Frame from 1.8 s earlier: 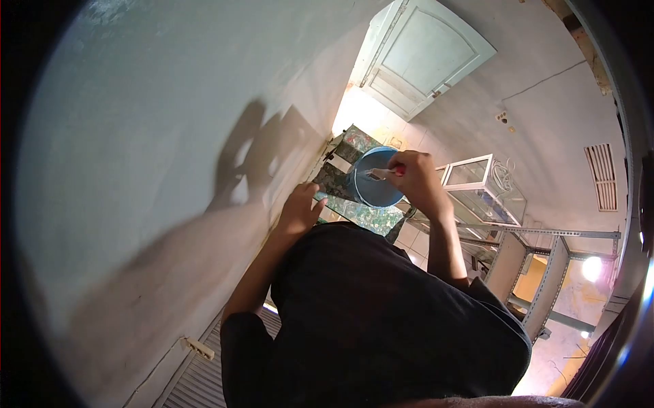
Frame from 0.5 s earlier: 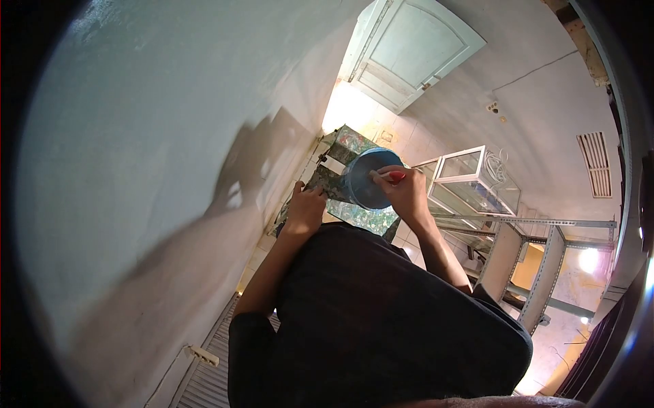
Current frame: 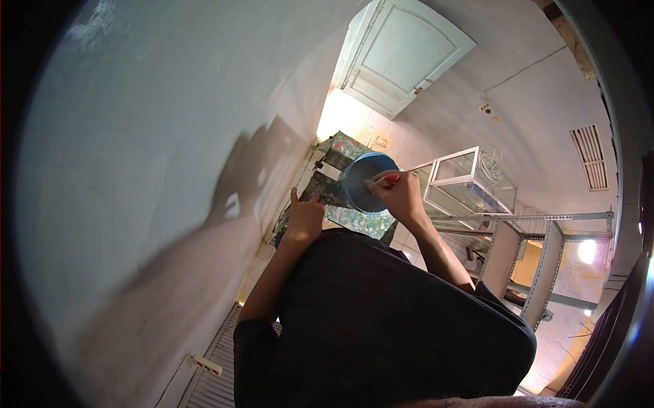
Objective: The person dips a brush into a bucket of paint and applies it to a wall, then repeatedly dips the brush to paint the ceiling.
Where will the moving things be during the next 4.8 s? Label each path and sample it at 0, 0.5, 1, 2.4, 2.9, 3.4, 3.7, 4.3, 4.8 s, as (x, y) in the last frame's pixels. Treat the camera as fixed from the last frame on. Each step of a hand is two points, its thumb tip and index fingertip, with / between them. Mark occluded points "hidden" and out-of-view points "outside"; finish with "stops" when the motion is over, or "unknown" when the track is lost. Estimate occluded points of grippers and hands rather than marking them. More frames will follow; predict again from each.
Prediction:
wooden paintbrush with red-tipped handle: (380, 182) (382, 182) (384, 182) (372, 160) (242, 217) (207, 228) (187, 220) (186, 214) (164, 273)
left hand: (317, 214)/(320, 207) (318, 211)/(320, 207) (324, 217)/(321, 205) (307, 211)/(301, 202) (155, 313)/(154, 328) (137, 336)/(154, 324) stops
right hand: (375, 181)/(376, 178) (375, 183)/(380, 182) (374, 183)/(380, 181) (396, 164)/(385, 150) (249, 229)/(240, 222) (217, 236)/(203, 235) (195, 235)/(184, 230) (193, 226)/(183, 222) (180, 281)/(168, 280)

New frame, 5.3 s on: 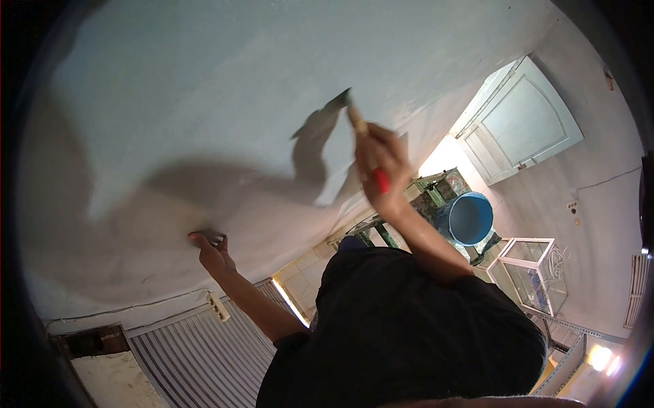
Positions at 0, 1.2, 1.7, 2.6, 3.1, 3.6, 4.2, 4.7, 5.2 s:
wooden paintbrush with red-tipped handle: (362, 131) (293, 146) (276, 148) (221, 191) (381, 64) (195, 189) (311, 61) (181, 149) (307, 76)
right hand: (359, 148)/(360, 132) (297, 170)/(291, 155) (284, 167)/(274, 154) (237, 209)/(224, 199) (381, 79)/(383, 74) (212, 212)/(194, 200) (315, 101)/(307, 85) (198, 166)/(180, 157) (310, 116)/(304, 100)

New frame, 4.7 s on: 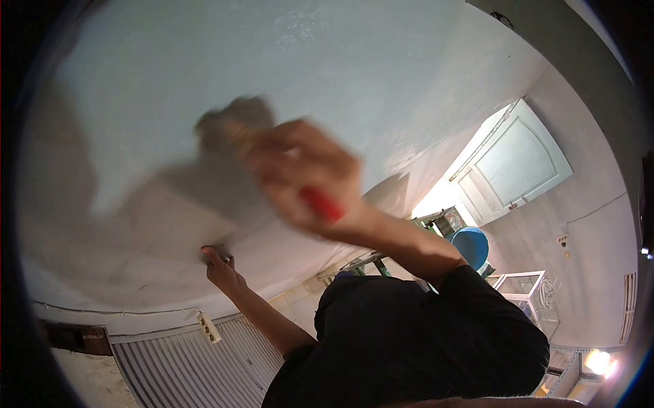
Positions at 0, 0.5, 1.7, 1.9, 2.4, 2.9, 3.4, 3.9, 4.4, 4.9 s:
wooden paintbrush with red-tipped handle: (255, 153) (357, 114) (254, 262) (287, 222) (304, 221) (303, 221) (301, 226) (332, 213) (308, 229) (411, 167)
right hand: (266, 172)/(256, 159) (354, 148)/(355, 133) (267, 273)/(258, 267) (295, 235)/(288, 230) (302, 230)/(295, 220) (309, 231)/(300, 229) (298, 239)/(290, 232) (334, 221)/(328, 217) (311, 245)/(305, 241) (404, 179)/(403, 167)

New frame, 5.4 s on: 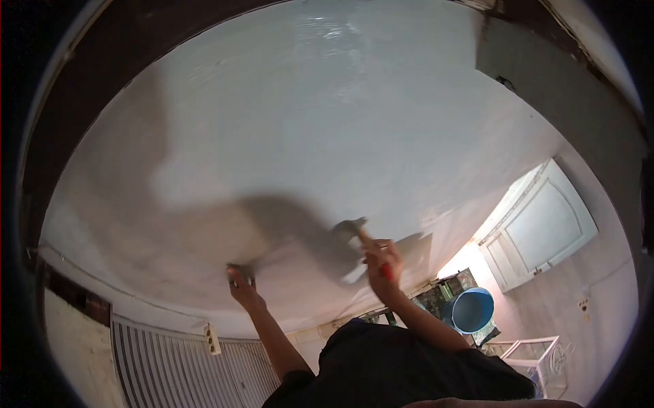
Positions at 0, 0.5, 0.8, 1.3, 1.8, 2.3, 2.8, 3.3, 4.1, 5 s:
wooden paintbrush with red-tipped handle: (368, 243) (394, 266) (458, 275) (491, 305) (470, 303) (479, 303) (479, 306) (481, 306) (493, 316) (425, 265)
left hand: (229, 270)/(235, 267) (335, 283)/(328, 277) (400, 298)/(400, 286) (430, 308)/(435, 294) (428, 311)/(433, 297) (433, 306)/(435, 295) (435, 299)/(441, 291) (434, 299)/(440, 292) (436, 297)/(438, 288) (435, 277)/(434, 270)
right hand: (370, 252)/(363, 248) (392, 262)/(399, 256) (457, 273)/(464, 273) (488, 302)/(492, 304) (464, 301)/(468, 301) (475, 301)/(479, 302) (479, 302)/(483, 303) (476, 302)/(482, 304) (502, 317)/(500, 316) (444, 281)/(431, 272)

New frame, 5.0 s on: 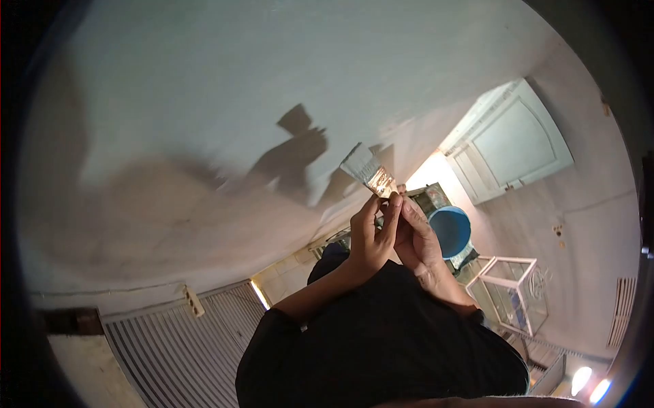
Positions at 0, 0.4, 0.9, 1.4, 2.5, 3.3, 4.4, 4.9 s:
wooden paintbrush with red-tipped handle: (384, 187) (280, 199) (139, 206) (84, 243) (94, 151) (130, 176) (98, 231) (85, 252)
left hand: (399, 203)/(397, 193) (287, 209)/(291, 203) (139, 216)/(144, 230) (83, 251)/(91, 265) (90, 172)/(94, 194) (127, 192)/(129, 208) (97, 239)/(102, 246) (89, 260)/(88, 256)
right hand: (410, 206)/(393, 194) (369, 225)/(361, 212) (391, 254)/(384, 236) (364, 256)/(353, 241) (317, 217)/(302, 203) (275, 210)/(266, 196) (309, 197)/(298, 185) (310, 201)/(299, 189)

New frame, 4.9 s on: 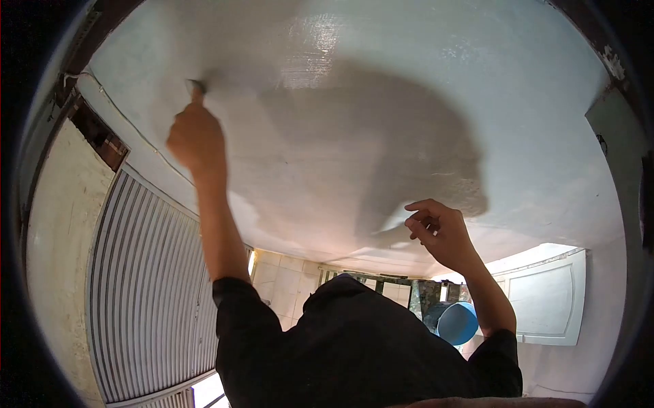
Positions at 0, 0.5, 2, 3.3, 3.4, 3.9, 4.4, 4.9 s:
wooden paintbrush with red-tipped handle: (196, 100) (376, 123) (325, 76) (279, 65) (220, 69) (227, 55) (334, 93) (157, 140)
left hand: (194, 108)/(193, 105) (374, 140)/(363, 159) (317, 89)/(300, 110) (272, 71)/(258, 84) (213, 74)/(206, 88) (230, 51)/(205, 81) (328, 100)/(311, 112) (158, 136)/(153, 152)
right hand: (411, 223)/(409, 210) (414, 230)/(413, 217) (412, 235)/(411, 223) (401, 243)/(398, 232) (400, 243)/(398, 233) (397, 243)/(395, 233) (388, 244)/(386, 235) (394, 244)/(391, 235)

